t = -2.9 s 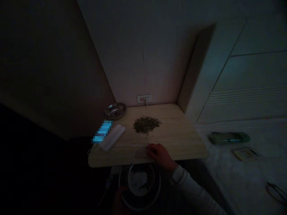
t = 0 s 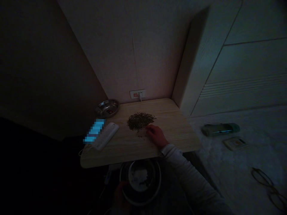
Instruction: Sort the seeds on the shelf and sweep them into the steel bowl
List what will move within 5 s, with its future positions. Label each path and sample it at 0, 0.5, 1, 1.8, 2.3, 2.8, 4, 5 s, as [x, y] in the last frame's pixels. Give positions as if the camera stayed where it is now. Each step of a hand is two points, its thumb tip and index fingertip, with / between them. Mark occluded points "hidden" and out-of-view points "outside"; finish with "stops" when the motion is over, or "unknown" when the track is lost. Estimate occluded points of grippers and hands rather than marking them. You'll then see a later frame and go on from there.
clear plastic scraper: [143, 131] [145, 135] [145, 144] [144, 146] [144, 150] [146, 140] [144, 142] [142, 146]
right hand: [148, 131]/[145, 129] [152, 134]/[149, 132] [152, 141]/[149, 140] [151, 143]/[148, 142] [150, 146]/[148, 146] [153, 138]/[151, 137] [151, 140]/[149, 138] [148, 145]/[146, 142]

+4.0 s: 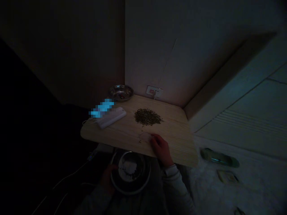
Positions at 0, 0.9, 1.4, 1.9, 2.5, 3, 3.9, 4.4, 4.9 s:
clear plastic scraper: [145, 137] [142, 140] [143, 141] [142, 143] [140, 145] [143, 141] [143, 143] [143, 142] [141, 141]
right hand: [153, 139]/[151, 136] [149, 142]/[147, 138] [149, 143]/[146, 140] [149, 144]/[146, 141] [148, 146]/[145, 143] [151, 142]/[148, 140] [150, 143]/[148, 142] [150, 142]/[148, 140] [149, 143]/[146, 139]

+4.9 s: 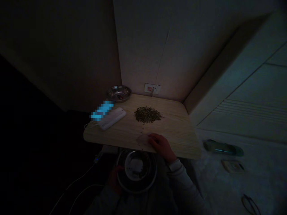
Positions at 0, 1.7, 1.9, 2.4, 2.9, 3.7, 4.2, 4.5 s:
clear plastic scraper: [143, 139] [142, 144] [142, 144] [151, 124] [154, 121] [149, 122] [146, 123] [148, 123]
right hand: [150, 139]/[148, 137] [149, 143]/[146, 143] [149, 143]/[147, 145] [158, 123]/[156, 121] [159, 124]/[158, 118] [155, 126]/[152, 120] stops

